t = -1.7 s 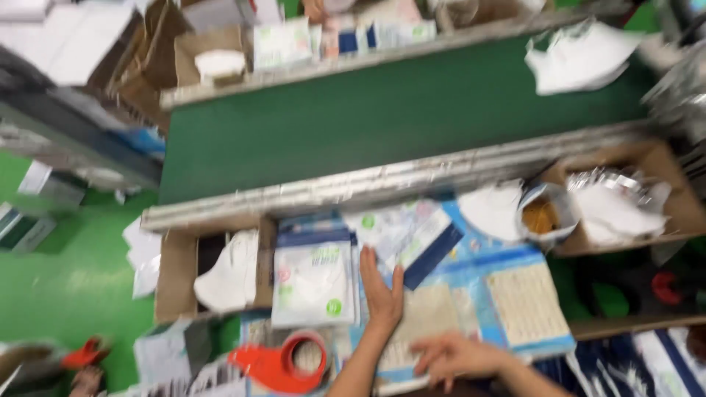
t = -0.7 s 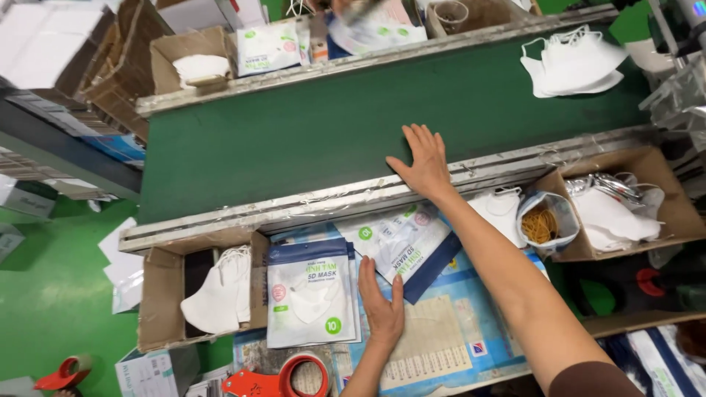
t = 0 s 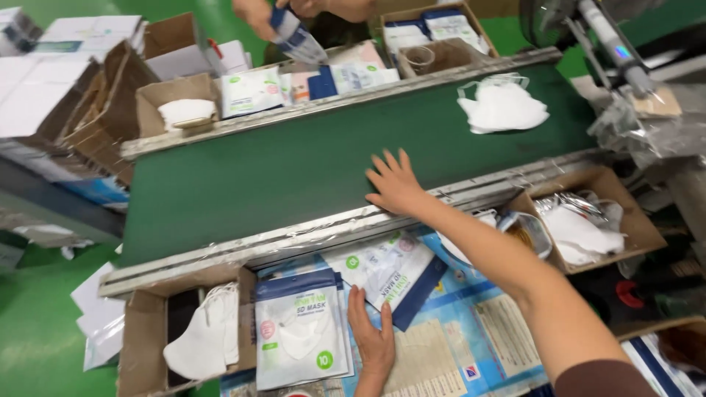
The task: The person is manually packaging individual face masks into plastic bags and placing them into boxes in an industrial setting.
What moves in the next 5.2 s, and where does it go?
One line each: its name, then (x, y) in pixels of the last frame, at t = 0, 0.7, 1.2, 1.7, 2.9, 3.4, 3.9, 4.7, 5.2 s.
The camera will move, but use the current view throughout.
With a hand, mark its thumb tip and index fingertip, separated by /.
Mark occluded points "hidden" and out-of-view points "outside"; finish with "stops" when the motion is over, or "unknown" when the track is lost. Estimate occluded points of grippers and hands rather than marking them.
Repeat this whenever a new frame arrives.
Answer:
bunch of white face masks: (503, 108) (455, 119) (403, 147) (420, 324) (438, 368) (430, 372) outside (477, 298) (445, 295)
left hand: (385, 307)/(360, 291) (383, 306)/(364, 293) (386, 306)/(366, 293) (407, 336)/(396, 315) (431, 383)/(425, 353) outside/(431, 358) (449, 387)/(451, 355) (418, 293)/(416, 287) (405, 293)/(405, 292)
right hand: (372, 200)/(365, 166) (416, 150)/(434, 101) (422, 161)/(414, 138) (440, 352)/(428, 300) (445, 377)/(436, 332) (455, 375)/(442, 347) (447, 379)/(440, 347) (458, 309)/(454, 295) (435, 308)/(432, 290)

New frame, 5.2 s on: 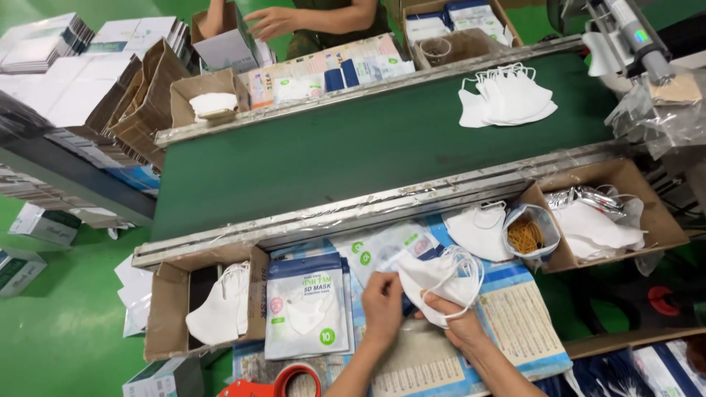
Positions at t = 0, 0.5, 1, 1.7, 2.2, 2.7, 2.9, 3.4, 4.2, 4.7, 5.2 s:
bunch of white face masks: (439, 285) (466, 326) hidden hidden hidden hidden hidden hidden hidden hidden hidden
blue and white mask bag: (392, 259) (398, 270) (433, 331) (465, 392) (469, 367) (452, 360) (444, 358) (330, 303) (292, 307) stops
left hand: (397, 279)/(397, 278) (432, 313)/(420, 299) (473, 365)/(465, 347) (477, 386)/(462, 379) (473, 372)/(464, 366) (434, 327)/(428, 329) (421, 325)/(419, 325) (328, 304)/(295, 284) (412, 307)/(377, 264) (414, 310)/(385, 264) (400, 295)/(368, 262)
right hand: (427, 296)/(426, 278) (441, 315)/(445, 304) (459, 344)/(456, 314) (474, 367)/(464, 342) (478, 362)/(474, 342) (477, 368)/(476, 359) (484, 373)/(482, 367) (475, 353)/(469, 346) (410, 225)/(412, 203) (395, 173)/(411, 152) (399, 172)/(413, 150)

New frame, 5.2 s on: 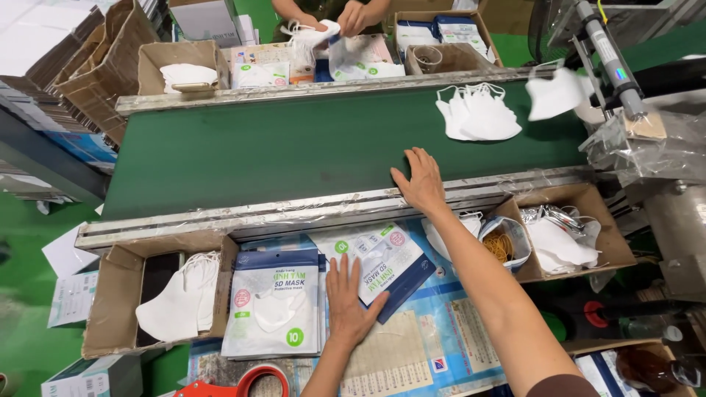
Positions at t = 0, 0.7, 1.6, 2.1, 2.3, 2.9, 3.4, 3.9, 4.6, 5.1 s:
bunch of white face masks: (480, 115) (480, 115) (409, 210) (370, 271) (372, 283) (376, 291) (390, 318) (395, 343) (422, 373) (434, 379)
single white face mask: hidden (521, 81) (521, 81) (454, 96) (442, 100) (394, 258) hidden hidden hidden hidden
left hand: (385, 295)/(355, 260) (358, 275)/(336, 257) (353, 283)/(338, 274) (357, 299)/(343, 288) (364, 309)/(355, 304) (358, 320)/(353, 312) (376, 356)/(372, 343) (392, 391)/(386, 361) (410, 390)/(411, 364) (414, 395)/(419, 368)
right hand: (393, 171)/(407, 151) (388, 166)/(401, 129) (411, 218)/(403, 204) (425, 147)/(435, 123) (430, 135)/(437, 120) (413, 295)/(401, 275) (411, 347)/(421, 304) (400, 379)/(397, 342) (412, 387)/(410, 356) (418, 381)/(412, 344)

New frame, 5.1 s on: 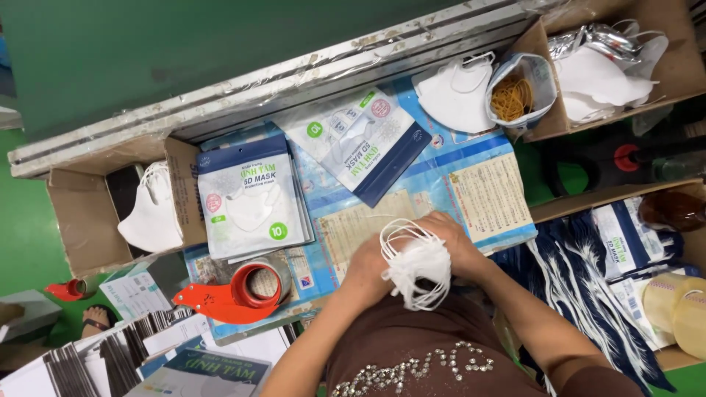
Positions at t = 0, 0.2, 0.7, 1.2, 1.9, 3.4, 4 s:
bunch of white face masks: (418, 266) (424, 273) (469, 169) (452, 177) (434, 241) hidden hidden
blue and white mask bag: (362, 143) (362, 143) (360, 134) (358, 140) (393, 184) (406, 236) (446, 275)
left hand: (407, 268)/(412, 244) (403, 261)/(411, 246) (381, 178)/(384, 168) (391, 173)/(390, 163) (430, 228)/(415, 211) (410, 225)/(407, 220) (450, 272)/(443, 266)
right hand: (413, 255)/(406, 222) (418, 260)/(405, 215) (442, 185)/(438, 172) (425, 190)/(427, 167) (426, 225)/(436, 193) (419, 250)/(416, 231) (458, 263)/(459, 254)

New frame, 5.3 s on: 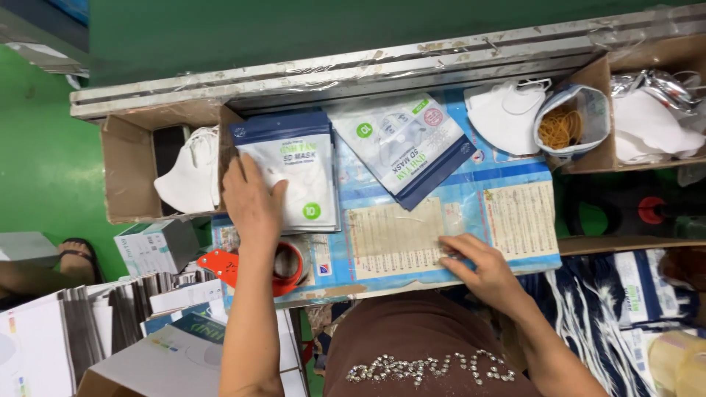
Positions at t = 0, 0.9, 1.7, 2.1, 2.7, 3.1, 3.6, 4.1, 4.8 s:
bunch of white face masks: hidden outside (432, 195) (472, 248) (450, 283) (519, 191) (509, 197) (469, 209) hidden
blue and white mask bag: (405, 146) (405, 146) (405, 146) (405, 146) (405, 146) (412, 135) (410, 137) (396, 148) (466, 225)
left hand: (286, 186)/(246, 155) (381, 205)/(376, 194) (413, 213)/(408, 196) (398, 259)/(405, 216) (435, 274)/(447, 254) (433, 181)/(438, 169) (433, 173)/(437, 162) (424, 186)/(421, 180) (476, 256)/(476, 233)
right hand: (446, 259)/(441, 237) outside (450, 246)/(452, 188) (467, 265)/(460, 225) (443, 266)/(440, 222) (494, 198)/(485, 189) (478, 207)/(478, 192) (442, 216)/(437, 202) (464, 241)/(464, 225)

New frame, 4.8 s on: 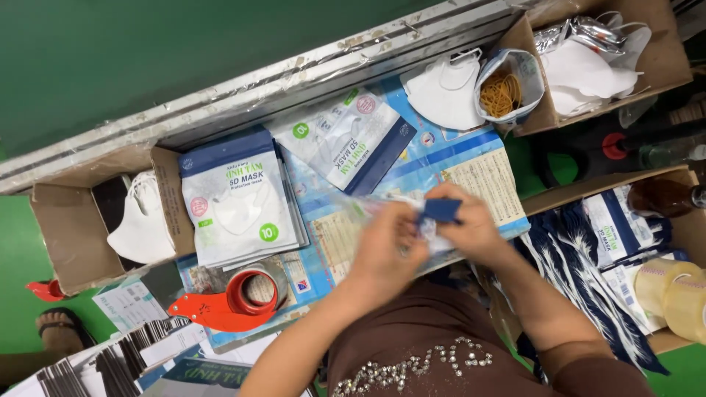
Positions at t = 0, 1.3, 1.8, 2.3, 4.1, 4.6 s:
blue and white mask bag: (410, 218) (402, 259) (231, 194) (241, 203) outside hidden
stack of filled mask bags: (243, 204) (243, 204) (240, 196) (250, 204) outside hidden
left hand: (430, 244)/(424, 222) (380, 218)/(374, 215) (221, 207)/(199, 205) (230, 216)/(196, 201) outside (254, 315)/(250, 307)
right hand: (419, 231)/(415, 215) (464, 253)/(462, 248) (269, 187)/(293, 158) (285, 221)/(295, 156) unknown

